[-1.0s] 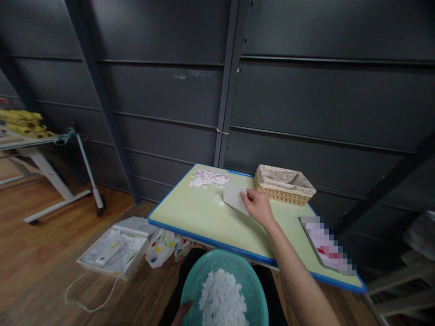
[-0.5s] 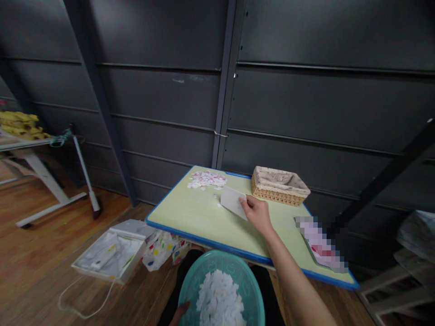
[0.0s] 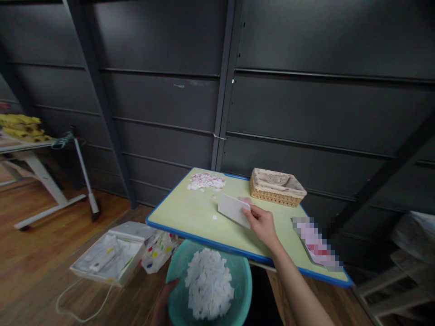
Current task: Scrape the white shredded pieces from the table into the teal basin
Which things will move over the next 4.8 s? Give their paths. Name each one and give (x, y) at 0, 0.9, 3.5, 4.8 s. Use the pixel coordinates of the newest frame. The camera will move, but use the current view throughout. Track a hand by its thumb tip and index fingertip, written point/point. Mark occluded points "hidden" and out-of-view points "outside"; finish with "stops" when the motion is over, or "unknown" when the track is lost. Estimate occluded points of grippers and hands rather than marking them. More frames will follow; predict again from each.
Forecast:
white scraper card: (234, 209) (225, 229) (231, 209) (227, 237)
small white paper scrap: (215, 217) (206, 224) hidden hidden
right hand: (244, 210)/(246, 221) (240, 235)/(233, 234) (242, 212)/(238, 213) (246, 241)/(241, 245)

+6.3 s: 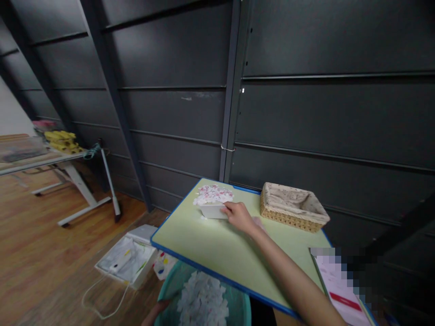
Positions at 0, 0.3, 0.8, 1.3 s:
teal plastic basin: (204, 299) (203, 303) (198, 303) (193, 303)
white scraper card: (213, 211) (212, 215) (220, 219) (221, 242)
small white paper scrap: (204, 218) (203, 227) (204, 231) (204, 242)
left hand: (171, 277)/(158, 262) (170, 290)/(157, 270) unknown
right hand: (224, 210)/(224, 216) (223, 212)/(226, 219) (231, 222)/(230, 229) (236, 244)/(232, 249)

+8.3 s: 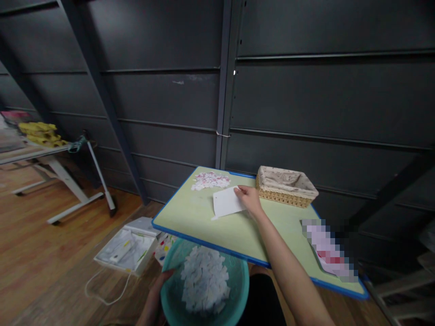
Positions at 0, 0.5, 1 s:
white scraper card: (228, 201) (216, 216) (239, 186)
small white paper scrap: (214, 218) (204, 240) hidden
left hand: (175, 270)/(177, 262) (176, 271)/(180, 266) (179, 271)/(182, 270)
right hand: (237, 189)/(236, 195) (222, 203)/(225, 209) (250, 181)/(249, 182)

